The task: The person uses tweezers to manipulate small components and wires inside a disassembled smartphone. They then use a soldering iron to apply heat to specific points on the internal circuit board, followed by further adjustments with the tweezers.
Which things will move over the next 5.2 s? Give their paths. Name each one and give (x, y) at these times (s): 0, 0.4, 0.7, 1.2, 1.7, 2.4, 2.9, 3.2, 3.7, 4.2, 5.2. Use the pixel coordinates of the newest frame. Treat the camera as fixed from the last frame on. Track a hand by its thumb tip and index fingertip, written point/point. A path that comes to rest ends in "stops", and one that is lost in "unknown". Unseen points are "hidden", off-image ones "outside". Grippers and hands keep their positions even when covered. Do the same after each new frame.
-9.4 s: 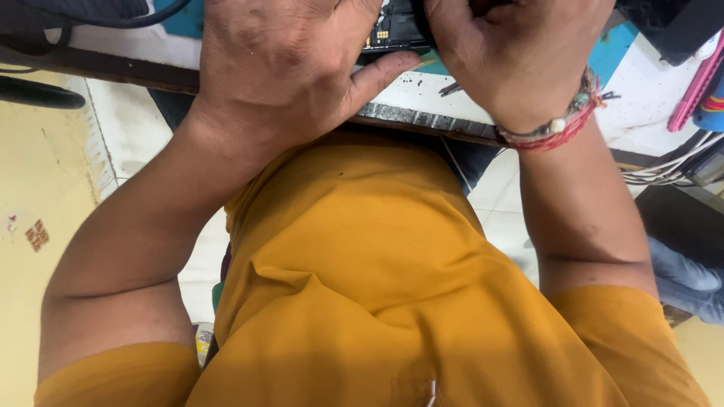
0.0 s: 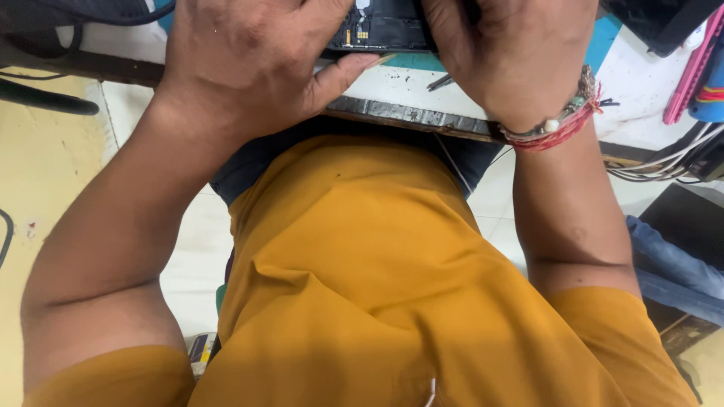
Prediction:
black smartphone housing: hidden (380, 15) (391, 34) (382, 30) (378, 30) (379, 24) (383, 24) (402, 30) (405, 114) (400, 119) (398, 121)

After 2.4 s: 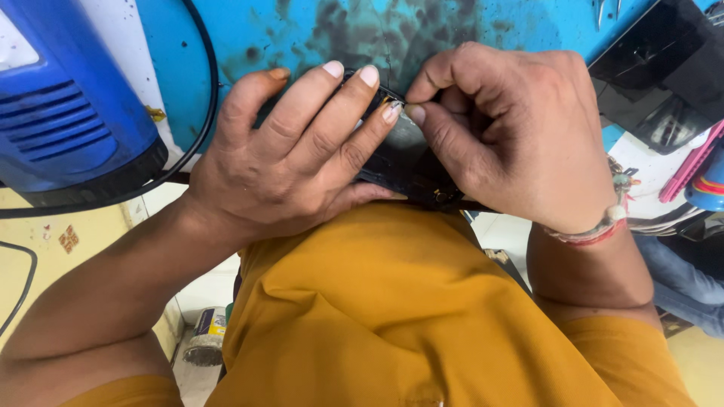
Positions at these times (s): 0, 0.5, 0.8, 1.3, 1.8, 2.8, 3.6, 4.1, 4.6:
black smartphone housing: (385, 147) (388, 150) (406, 160) (406, 246) (402, 235) (400, 231) (399, 233) (398, 236) (401, 225)
left hand: (377, 197)/(375, 106) (375, 198)/(387, 113) (379, 233)/(258, 165) (424, 245)/(431, 236) (424, 245)/(428, 236) (423, 254)/(426, 239) (423, 254)/(426, 243) (422, 252)/(424, 243) (425, 238)/(429, 227)
right hand: (418, 107)/(429, 99) (417, 130)/(439, 131) (468, 154)/(480, 162) (478, 229)/(463, 214) (470, 221)/(460, 217) (471, 209)/(458, 204) (465, 216)/(453, 209) (462, 218)/(451, 213) (458, 223)/(474, 205)

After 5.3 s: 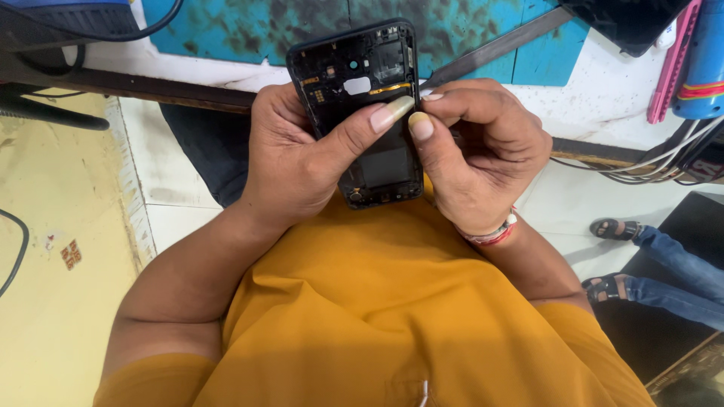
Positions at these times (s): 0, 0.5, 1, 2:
black smartphone housing: (364, 115) (362, 116) (359, 113) (339, 37)
left hand: (386, 116)/(389, 106) (383, 115)/(389, 108) (381, 113)/(385, 105) (333, 76)/(324, 29)
right hand: (421, 120)/(433, 110) (419, 116)/(429, 105) (414, 112)/(425, 106) (503, 37)/(513, 23)

